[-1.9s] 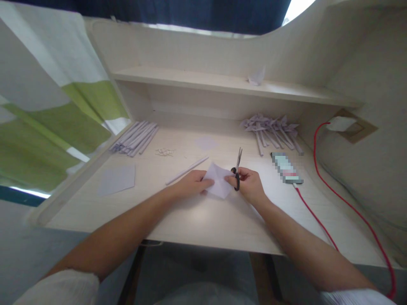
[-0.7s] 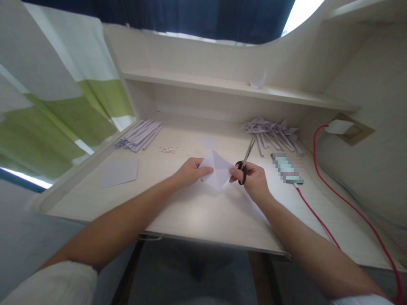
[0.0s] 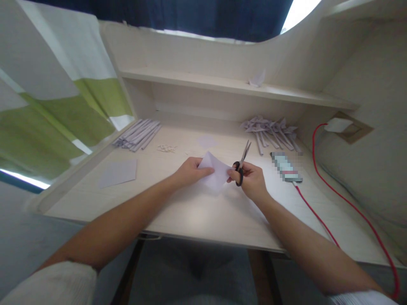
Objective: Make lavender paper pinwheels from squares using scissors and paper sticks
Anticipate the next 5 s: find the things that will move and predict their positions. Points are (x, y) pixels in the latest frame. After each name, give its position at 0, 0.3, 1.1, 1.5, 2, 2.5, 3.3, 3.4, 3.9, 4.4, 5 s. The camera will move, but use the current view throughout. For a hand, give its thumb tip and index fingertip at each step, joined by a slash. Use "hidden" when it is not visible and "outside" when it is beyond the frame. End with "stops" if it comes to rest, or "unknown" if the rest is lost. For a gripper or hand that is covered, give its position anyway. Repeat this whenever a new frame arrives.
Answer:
creased lavender paper square: (215, 173) (215, 174) (213, 172) (214, 172) (212, 170) (206, 157) (208, 159) (209, 160) (210, 160) stops
black-handled scissors: (241, 165) (239, 165) (239, 166) (239, 165) (238, 165) (230, 171) (234, 191) stops
left hand: (213, 171)/(212, 172) (212, 172)/(210, 172) (211, 172)/(210, 172) (211, 171)/(211, 171) (210, 167)/(208, 168) (205, 157)/(203, 157) (207, 158)/(205, 158) (208, 159)/(206, 158) stops
right hand: (228, 172)/(231, 172) (226, 173)/(230, 174) (226, 174)/(231, 174) (227, 174)/(231, 174) (226, 174)/(229, 175) (225, 181)/(225, 180) (235, 206)/(237, 203) (235, 207)/(237, 204) (235, 205)/(239, 204) stops

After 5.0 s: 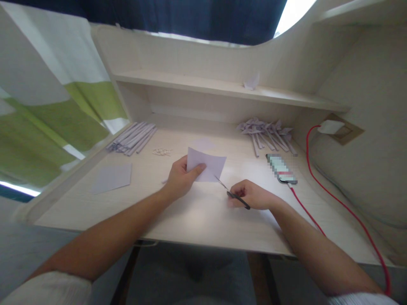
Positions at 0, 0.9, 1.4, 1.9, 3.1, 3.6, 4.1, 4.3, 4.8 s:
creased lavender paper square: (207, 166) (206, 168) (207, 168) (207, 168) (206, 167) (211, 172) (216, 185) stops
black-handled scissors: (230, 192) (230, 191) (230, 192) (230, 191) (231, 190) (235, 179) (225, 173) (223, 172) (223, 176)
left hand: (205, 165)/(203, 162) (202, 170)/(202, 175) (205, 170)/(205, 173) (205, 172)/(205, 176) (204, 170)/(204, 175) (206, 176)/(206, 180) (207, 186)/(209, 189) (207, 185)/(212, 184) (206, 183)/(208, 186)
right hand: (228, 206)/(236, 207) (229, 204)/(238, 206) (231, 205)/(240, 206) (230, 204)/(241, 206) (230, 202)/(238, 204) (232, 187)/(241, 188) (232, 182)/(232, 180) (228, 179)/(227, 175) (229, 176)/(228, 177)

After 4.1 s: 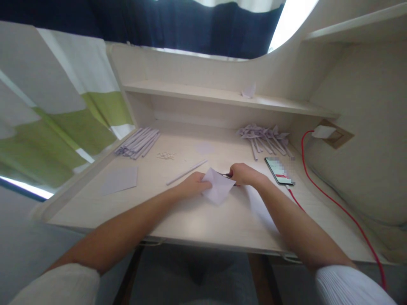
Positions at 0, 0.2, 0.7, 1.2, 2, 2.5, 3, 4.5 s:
creased lavender paper square: (218, 186) (216, 185) (216, 186) (213, 190) (209, 180) (213, 175) (214, 179) (219, 177)
left hand: (209, 187)/(212, 190) (210, 186)/(214, 185) (208, 185)/(210, 187) (206, 188)/(207, 191) (210, 176)/(209, 174) (204, 177)/(211, 171) (205, 181)/(214, 176) (211, 175)/(209, 180)
right hand: (233, 184)/(233, 182) (229, 181)/(228, 177) (229, 178)/(229, 179) (222, 170)/(221, 169) (221, 170)/(222, 170) (228, 168)/(225, 167) (222, 173)/(221, 169) (231, 163)/(229, 166)

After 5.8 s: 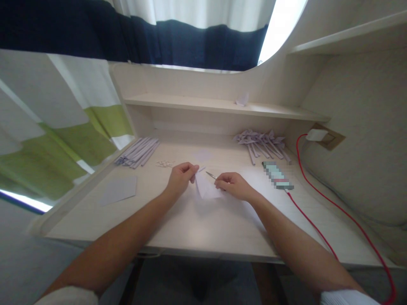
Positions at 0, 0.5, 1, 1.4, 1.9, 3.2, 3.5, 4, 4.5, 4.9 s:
creased lavender paper square: (205, 186) (204, 189) (212, 182) (208, 189) (213, 212) stops
left hand: (199, 167)/(194, 179) (198, 168)/(194, 178) (205, 174)/(202, 176) (202, 174)/(202, 180) (210, 192)/(209, 197) (210, 189)/(209, 193) stops
right hand: (217, 183)/(216, 187) (210, 190)/(208, 184) (217, 180)/(218, 183) (214, 184)/(215, 185) (215, 190)/(213, 191) stops

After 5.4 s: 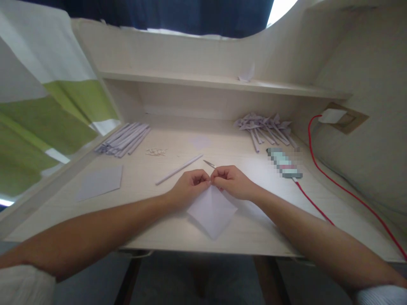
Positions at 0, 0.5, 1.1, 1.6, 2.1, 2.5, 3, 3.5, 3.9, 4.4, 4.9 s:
left hand: (212, 184)/(210, 187) (210, 188)/(210, 191) (207, 190)/(209, 192) (207, 191)/(209, 193) (206, 190)/(208, 194) (206, 190)/(208, 193) (207, 186)/(208, 188) stops

